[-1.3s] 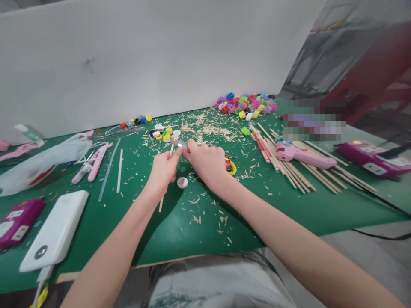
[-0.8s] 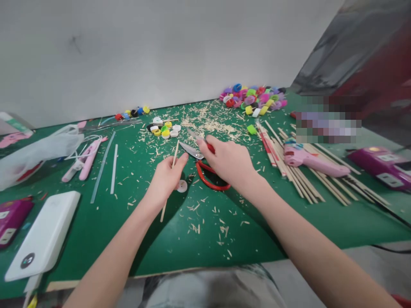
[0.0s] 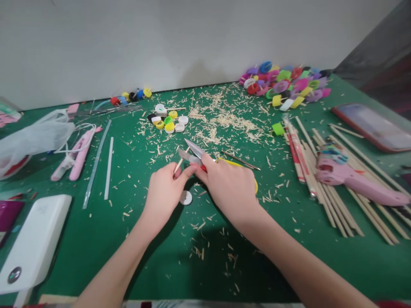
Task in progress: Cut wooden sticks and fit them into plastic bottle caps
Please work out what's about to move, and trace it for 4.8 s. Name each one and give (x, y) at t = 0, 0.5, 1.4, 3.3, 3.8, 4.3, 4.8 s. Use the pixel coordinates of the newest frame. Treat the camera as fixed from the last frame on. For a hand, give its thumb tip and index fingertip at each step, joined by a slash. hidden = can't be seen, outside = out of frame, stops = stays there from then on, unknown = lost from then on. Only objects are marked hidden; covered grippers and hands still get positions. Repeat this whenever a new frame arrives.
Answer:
long wooden stick: (175, 172) (173, 162) (153, 173) (176, 162) (176, 166) (181, 170) (181, 180)
red utility knife: (200, 166) (197, 155) (237, 150) stops
red and yellow scissors: (222, 170) (222, 170) (217, 168) (229, 187) (226, 197) (229, 194) (233, 201)
left hand: (193, 165)/(173, 181) (188, 156)/(170, 175) (169, 159)/(170, 166) (179, 163)/(179, 163) (181, 165)/(180, 166) (176, 173)/(182, 169) (188, 173)/(190, 183)
right hand: (194, 165)/(206, 163) (190, 159)/(201, 159) (222, 174)/(233, 168) (220, 206)/(210, 182) (216, 214)/(228, 207) (207, 200)/(239, 210) (202, 195)/(241, 212)

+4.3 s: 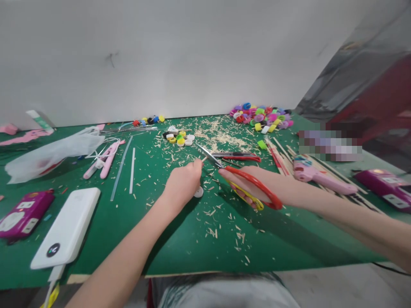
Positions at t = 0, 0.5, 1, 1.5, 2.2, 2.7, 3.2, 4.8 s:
long wooden stick: (195, 169) (196, 173) (196, 180) (197, 178) (196, 182) (192, 189) (201, 195) (213, 189)
red and yellow scissors: (234, 175) (238, 177) (241, 177) (239, 178) (236, 180) (241, 181) (250, 188) (258, 190)
left hand: (192, 170)/(195, 169) (203, 166)/(203, 176) (207, 164)/(209, 180) (199, 177)/(203, 179) (197, 181)/(201, 185) (210, 171)/(206, 180) (213, 182)/(213, 186) (235, 234)/(246, 229)
right hand: (219, 182)/(243, 191) (216, 175)/(244, 191) (219, 179)/(240, 194) (213, 171)/(244, 195) (210, 175)/(243, 200) (214, 180)/(247, 192) (218, 177)/(255, 203) (228, 189)/(264, 205)

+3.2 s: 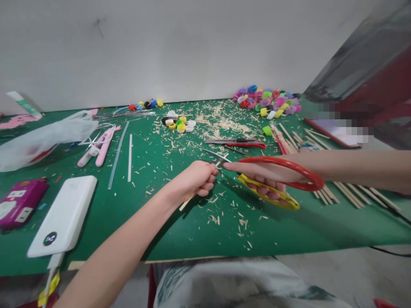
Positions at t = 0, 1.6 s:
long wooden stick: (202, 182) (217, 175)
red and yellow scissors: (256, 174) (264, 176)
left hand: (215, 169)/(215, 173) (243, 222)/(253, 216)
right hand: (220, 163)/(259, 190) (232, 175)/(270, 191)

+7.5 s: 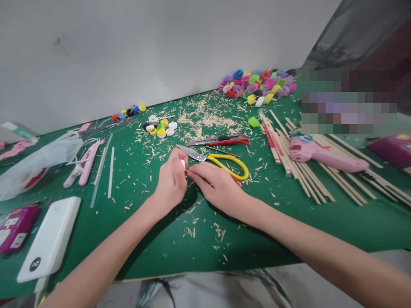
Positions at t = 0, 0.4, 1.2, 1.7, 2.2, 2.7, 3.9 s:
white bottle cap: (183, 163) (180, 163) (174, 165) (182, 171) (183, 172) (186, 171) hidden
left hand: (178, 155)/(185, 168) (183, 158)/(185, 171) (169, 146)/(183, 163) (171, 146)/(189, 173) (177, 152)/(187, 171) (181, 155)/(187, 173) (188, 158)/(180, 173)
right hand: (190, 173)/(188, 181) (190, 176)/(187, 183) (201, 165)/(205, 177) (192, 176)/(199, 186) (198, 177)/(196, 186) (200, 178)/(195, 187) (197, 163)/(194, 170)

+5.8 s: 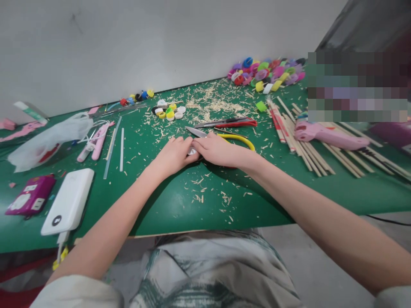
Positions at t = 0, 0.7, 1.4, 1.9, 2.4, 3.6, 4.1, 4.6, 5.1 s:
white bottle cap: (192, 151) (191, 151) (193, 150) (194, 149) (193, 150) (183, 132) (186, 134) (190, 136) (191, 140)
left hand: (197, 153)/(190, 150) (195, 150)/(188, 148) (196, 152)/(188, 147) (196, 154)/(188, 146) (196, 151)/(188, 147) (187, 135)/(187, 136) (192, 140)/(188, 131) (193, 142)/(194, 133) (193, 147)/(196, 139)
right hand: (195, 146)/(193, 153) (194, 147)/(193, 152) (194, 149)/(195, 150) (193, 148)/(195, 151) (193, 149)/(194, 150) (194, 135)/(191, 141) (197, 128)/(197, 140) (193, 136)/(190, 143) (195, 140)/(190, 147)

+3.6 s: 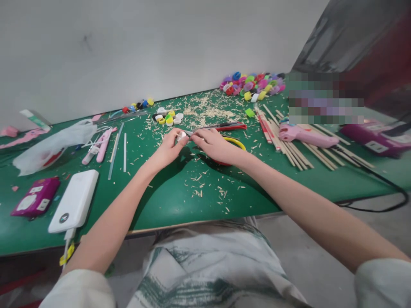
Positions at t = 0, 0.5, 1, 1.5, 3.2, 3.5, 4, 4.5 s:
white bottle cap: (182, 136) (185, 138) (188, 140) (190, 143) (247, 75) stops
yellow bottle cap: (169, 121) (169, 121) (169, 121) (169, 121) (169, 121) (169, 121) (168, 123) (181, 109)
left hand: (187, 137)/(186, 138) (191, 141)/(187, 133) (192, 143)/(193, 136) (192, 147)/(195, 141) (180, 141)/(181, 139) (179, 142)/(180, 140) stops
right hand: (193, 137)/(190, 143) (195, 130)/(195, 141) (191, 137)/(189, 144) (193, 141)/(189, 148) (258, 58)/(258, 65) (225, 73)/(225, 81) (169, 125)/(167, 125) (181, 109)/(182, 112)

